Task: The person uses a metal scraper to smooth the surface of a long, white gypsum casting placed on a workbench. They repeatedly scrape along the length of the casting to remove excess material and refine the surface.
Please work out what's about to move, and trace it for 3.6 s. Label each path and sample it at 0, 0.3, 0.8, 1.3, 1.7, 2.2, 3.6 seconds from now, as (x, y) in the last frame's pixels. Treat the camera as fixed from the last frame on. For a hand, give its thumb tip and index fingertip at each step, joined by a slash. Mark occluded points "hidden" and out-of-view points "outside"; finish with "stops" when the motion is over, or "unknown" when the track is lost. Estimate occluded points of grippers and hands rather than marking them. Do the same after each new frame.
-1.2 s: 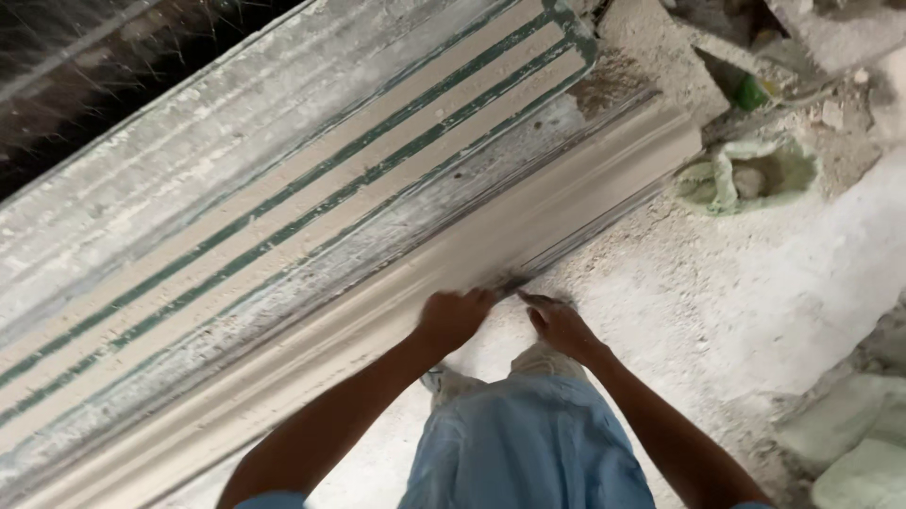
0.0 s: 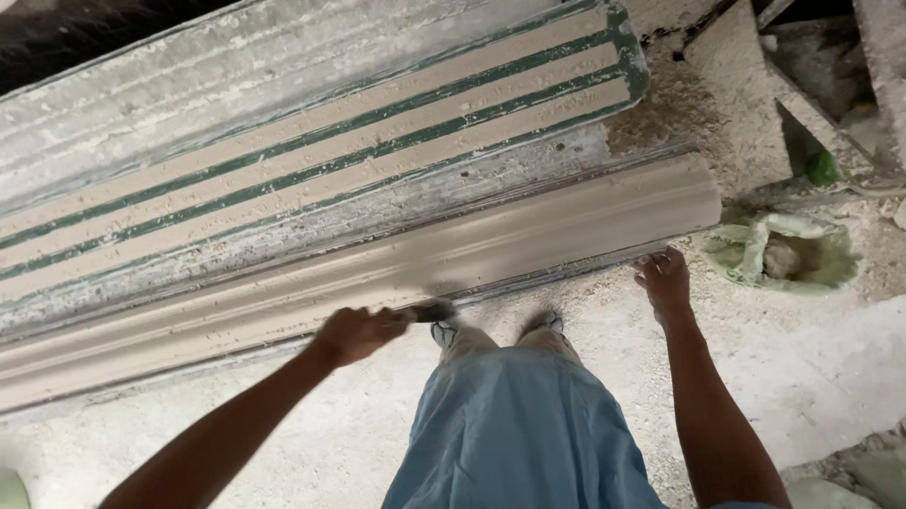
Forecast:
metal scraper: (429, 311) (569, 274) (628, 258) (620, 264) (528, 285) (546, 280) (635, 246)
left hand: (397, 327)/(422, 312) (534, 285)/(554, 273) (589, 281)/(592, 273) (587, 284)/(594, 273) (486, 295)/(512, 277) (508, 287)/(532, 273) (613, 260)/(607, 251)
right hand: (640, 251)/(658, 237) (645, 252)/(661, 239) (643, 252)/(641, 252) (634, 252)/(632, 254) (633, 256)/(631, 261) (631, 256)/(626, 261) (641, 255)/(633, 250)

